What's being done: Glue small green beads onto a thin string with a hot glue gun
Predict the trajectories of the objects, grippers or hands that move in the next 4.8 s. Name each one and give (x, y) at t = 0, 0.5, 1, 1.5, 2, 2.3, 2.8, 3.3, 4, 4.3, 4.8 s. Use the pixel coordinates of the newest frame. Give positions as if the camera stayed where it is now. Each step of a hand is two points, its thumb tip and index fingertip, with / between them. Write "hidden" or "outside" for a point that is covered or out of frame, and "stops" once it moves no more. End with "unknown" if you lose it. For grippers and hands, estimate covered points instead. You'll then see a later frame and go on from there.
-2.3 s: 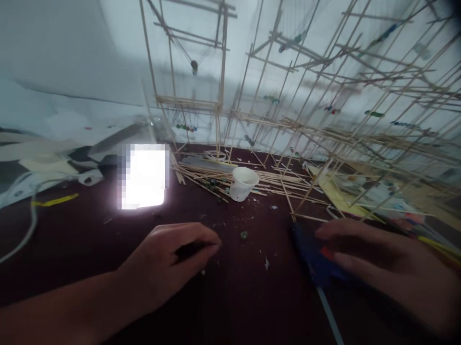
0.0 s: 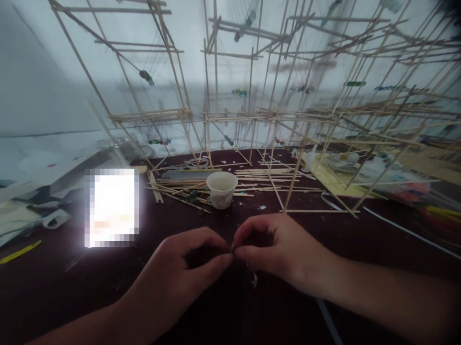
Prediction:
left hand: (232, 252)/(233, 262) (232, 259)/(235, 266) (230, 257)/(226, 270) (234, 260)/(226, 276) (238, 255)/(233, 261) (232, 248)/(228, 261) (238, 244)/(224, 256) (217, 231)/(214, 237) (222, 226)/(219, 232) (224, 230)/(222, 235) (223, 236)/(224, 243)
right hand: (233, 259)/(232, 251) (232, 251)/(234, 245) (228, 250)/(232, 243) (219, 270)/(231, 253) (225, 273)/(232, 259) (228, 268)/(233, 258) (235, 258)/(240, 248) (245, 246)/(240, 245) (253, 248)/(251, 254) (255, 254)/(255, 259) (253, 264)/(255, 265)

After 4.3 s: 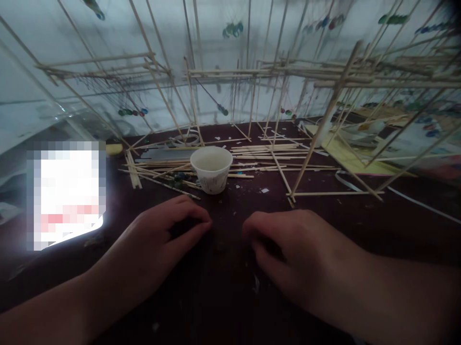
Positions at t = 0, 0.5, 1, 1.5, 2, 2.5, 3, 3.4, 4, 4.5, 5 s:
left hand: (214, 223)/(212, 229) (213, 231)/(216, 237) (211, 233)/(214, 240) (205, 236)/(208, 242) (200, 240)/(205, 252) (195, 247)/(201, 259) (196, 247)/(200, 262) (194, 250)/(200, 265) (191, 254)/(198, 266) (190, 255)/(195, 273) (188, 258)/(197, 272)
right hand: (255, 250)/(255, 257) (252, 262)/(255, 264) (252, 273)/(259, 273) (251, 274)/(256, 275) (251, 277)/(256, 276) (256, 282)/(260, 284) (261, 274)/(249, 271) (261, 259)/(233, 255) (267, 262)/(247, 279) (268, 263)/(247, 280) (267, 259)/(241, 267)

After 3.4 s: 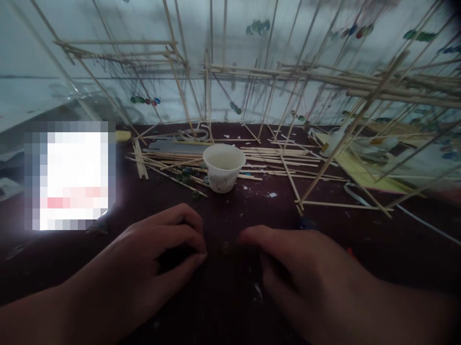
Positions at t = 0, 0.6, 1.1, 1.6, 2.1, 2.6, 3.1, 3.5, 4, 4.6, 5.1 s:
small green bead: (227, 248) (227, 248) (227, 248) (227, 248) (226, 256) (224, 256) (223, 258) stops
left hand: (199, 247)/(203, 263) (195, 252)/(201, 265) (195, 253)/(198, 272) (193, 255)/(201, 271) (202, 252)/(218, 257) (192, 257)/(216, 266) (194, 257)/(216, 272) (196, 262)/(215, 274) (198, 264)/(217, 274) (194, 262)/(213, 280) (195, 263)/(216, 279)
right hand: (267, 264)/(237, 257) (273, 268)/(252, 284) (275, 269)/(252, 285) (273, 265)/(245, 271) (262, 265)/(238, 264) (270, 266)/(240, 265) (270, 263)/(237, 261) (263, 275)/(232, 260) (270, 277)/(234, 262) (261, 274)/(233, 261) (257, 280)/(232, 260)

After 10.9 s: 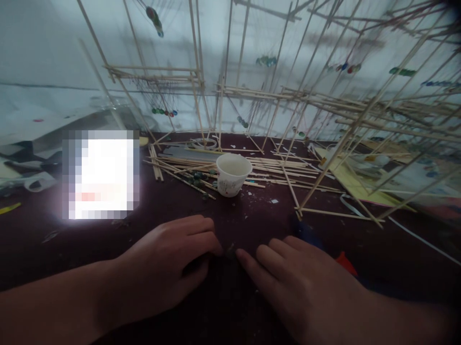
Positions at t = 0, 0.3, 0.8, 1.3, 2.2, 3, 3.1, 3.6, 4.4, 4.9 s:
left hand: (201, 251)/(221, 263) (200, 252)/(220, 265) (200, 253)/(220, 264) (200, 253)/(220, 263) (204, 251)/(236, 249) (202, 251)/(234, 242) (202, 250)/(235, 239) (201, 251)/(236, 234) (202, 250)/(234, 236) (200, 250)/(232, 239)
right hand: (253, 272)/(237, 256) (254, 271)/(238, 257) (253, 278)/(237, 257) (251, 277)/(239, 258) (251, 278)/(242, 266) (254, 277)/(244, 267) (254, 276)/(244, 266) (255, 273)/(242, 264) (253, 274)/(242, 264) (253, 270)/(238, 259)

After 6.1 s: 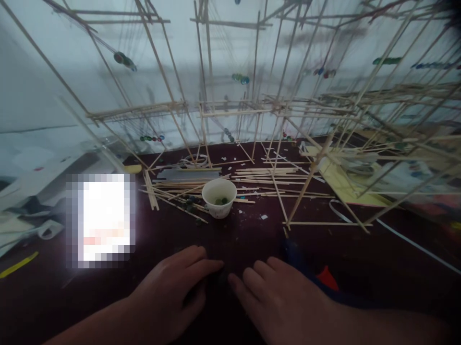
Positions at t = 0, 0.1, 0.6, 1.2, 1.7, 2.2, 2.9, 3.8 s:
blue hot glue gun: (318, 280) (318, 280) (318, 280) (318, 280) (318, 280) (318, 280) (318, 280) (321, 297)
left hand: (195, 281)/(224, 268) (194, 283)/(225, 270) (191, 285)/(225, 267) (198, 290)/(226, 268) (197, 286)/(225, 269) (201, 278)/(222, 263) (198, 281)/(212, 284) (205, 279)/(217, 274)
right hand: (241, 299)/(238, 292) (239, 296)/(237, 289) (242, 301)/(230, 279) (247, 293)/(230, 282) (261, 291)/(231, 284) (259, 290)/(232, 282) (252, 284)/(234, 279) (309, 264)/(289, 239)

